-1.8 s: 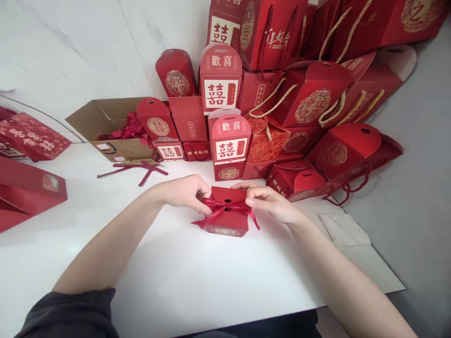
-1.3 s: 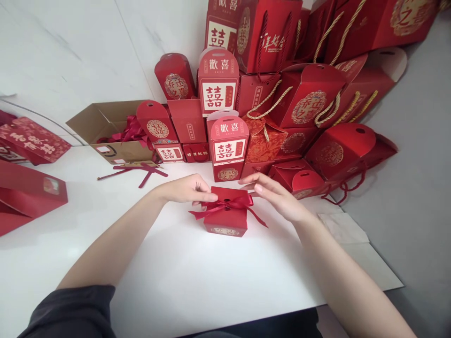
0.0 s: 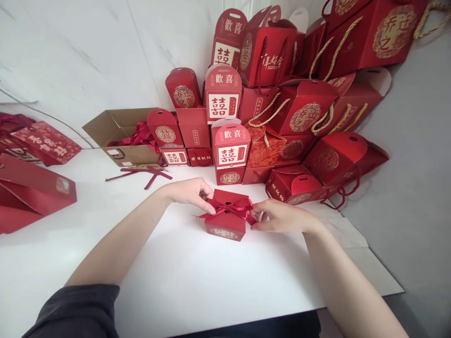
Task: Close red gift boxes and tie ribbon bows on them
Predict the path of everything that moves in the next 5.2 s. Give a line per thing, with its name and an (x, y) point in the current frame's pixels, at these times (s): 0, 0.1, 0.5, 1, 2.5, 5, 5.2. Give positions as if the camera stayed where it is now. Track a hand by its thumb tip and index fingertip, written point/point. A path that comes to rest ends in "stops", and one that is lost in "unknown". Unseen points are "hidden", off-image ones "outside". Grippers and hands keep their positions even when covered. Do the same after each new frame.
small red gift box with ribbon bow: (227, 216) (227, 217) (224, 212) (224, 206) (226, 216) hidden outside
left hand: (214, 216)/(202, 206) (212, 219)/(205, 209) (213, 231)/(209, 206) (206, 208)/(198, 208) (231, 225)/(217, 205) unknown
right hand: (256, 228)/(254, 227) (260, 222)/(252, 221) (221, 225)/(219, 204) (220, 230)/(213, 230) (240, 200)/(247, 213) (240, 199)/(235, 202) (237, 199)/(234, 202)

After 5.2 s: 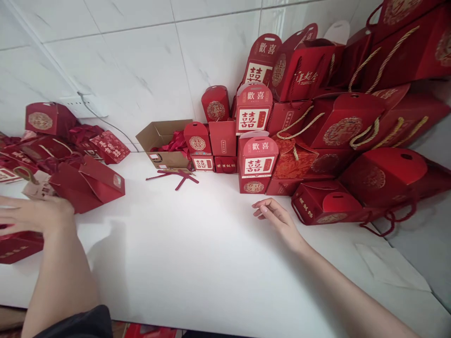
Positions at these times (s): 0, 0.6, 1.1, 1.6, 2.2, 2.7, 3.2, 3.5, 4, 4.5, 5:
red gift box with white double-happiness panel: (258, 159) (258, 159) (258, 159) (258, 159) (258, 159) (258, 159) (259, 157) (242, 186) (240, 235) (258, 226) (258, 225)
red satin ribbon: hidden hidden (242, 178) (258, 183) (260, 215) (318, 211) (338, 226) (355, 239) (311, 237) (301, 233) (300, 234)
right hand: (262, 207)/(259, 210) (259, 210)/(256, 211) (252, 177)/(249, 155) (268, 170)/(263, 186) (260, 174)/(253, 192) (407, 118)/(397, 117) unknown

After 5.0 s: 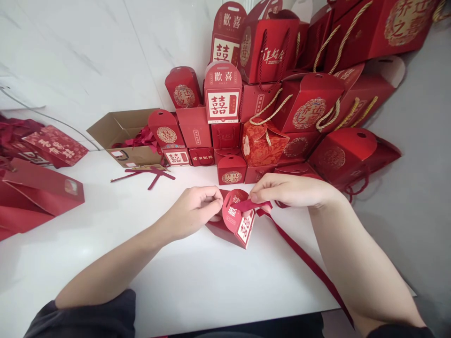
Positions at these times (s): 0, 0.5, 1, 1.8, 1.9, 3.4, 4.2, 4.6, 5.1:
red satin ribbon: (273, 223) (273, 221) (272, 222) (260, 224) (260, 224) (238, 204) (243, 211) (248, 212) (242, 211)
left hand: (226, 202)/(221, 213) (233, 206)/(236, 208) (231, 201)/(229, 212) (214, 203)/(205, 203) (214, 204)/(205, 203) (178, 185)/(178, 186) (225, 221)/(213, 198) (220, 217)/(202, 212) (202, 209)/(191, 210)
right hand: (252, 201)/(270, 214) (253, 199)/(261, 215) (249, 205)/(257, 219) (224, 195)/(226, 193) (223, 198)/(225, 196) (259, 189)/(260, 201) (247, 212)/(256, 216) (253, 207)/(256, 210) (253, 212)/(261, 223)

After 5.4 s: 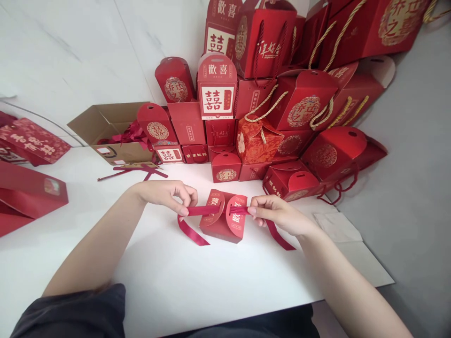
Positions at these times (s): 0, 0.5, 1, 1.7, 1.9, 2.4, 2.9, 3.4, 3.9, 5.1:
red satin ribbon: (237, 209) (243, 192) (240, 169) (238, 156) (236, 161) (226, 159) (227, 174) (242, 167) (228, 140) (214, 157)
left hand: (189, 216)/(182, 219) (199, 193)/(203, 201) (224, 156)/(225, 151) (237, 166)/(234, 174) (246, 184)/(245, 181) (229, 168)/(230, 177) (230, 172)/(230, 179) (228, 170)/(230, 170) (228, 136)/(228, 136) (223, 142)/(221, 143)
right hand: (249, 209)/(258, 219) (244, 173)/(255, 177) (244, 144)/(255, 125) (233, 151)/(244, 132) (230, 158)/(240, 135) (245, 141)/(237, 152) (238, 167)/(234, 157) (252, 148)/(246, 149) (254, 136)/(254, 154) (224, 205)/(216, 201)

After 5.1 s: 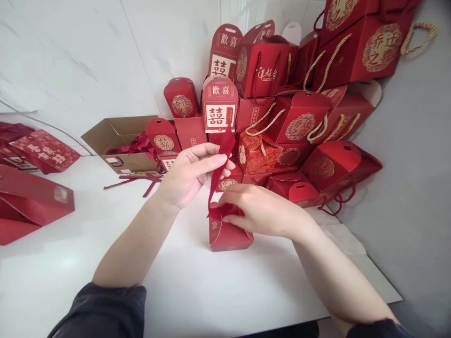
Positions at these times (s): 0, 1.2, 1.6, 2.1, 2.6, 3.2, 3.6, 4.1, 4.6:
red satin ribbon: (218, 171) (230, 175) (231, 175) (258, 159) (262, 166) (264, 166) (229, 193) (232, 199) (237, 204)
left hand: (227, 158)/(225, 158) (242, 164)/(231, 168) (241, 165)/(230, 170) (241, 205)/(241, 208) (233, 228)/(238, 226) (237, 224)/(241, 225) (238, 227)/(239, 228) (238, 226)/(235, 228) (238, 228)/(240, 228)
right hand: (227, 215)/(220, 211) (245, 160)/(250, 178) (242, 166)/(252, 186) (280, 126)/(287, 170) (283, 130)/(291, 176) (286, 125)/(289, 169) (238, 173)/(235, 162) (241, 218)/(247, 217) (245, 200)/(245, 202)

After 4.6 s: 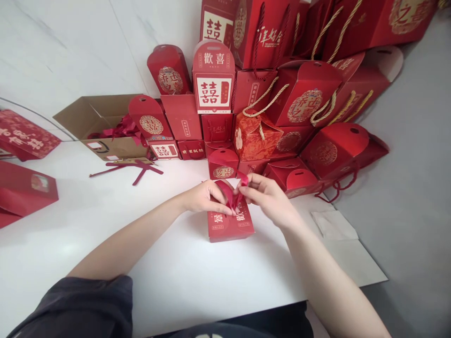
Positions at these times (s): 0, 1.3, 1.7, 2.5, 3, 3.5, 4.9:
red satin ribbon: (230, 192) (192, 241) (225, 204) (228, 201) (231, 205) (234, 217) (242, 211)
right hand: (239, 188)/(239, 190) (193, 212)/(200, 210) (241, 199)/(236, 186) (237, 201)/(232, 181) (234, 199)/(234, 182) (262, 223)/(251, 211) (248, 189)/(241, 197)

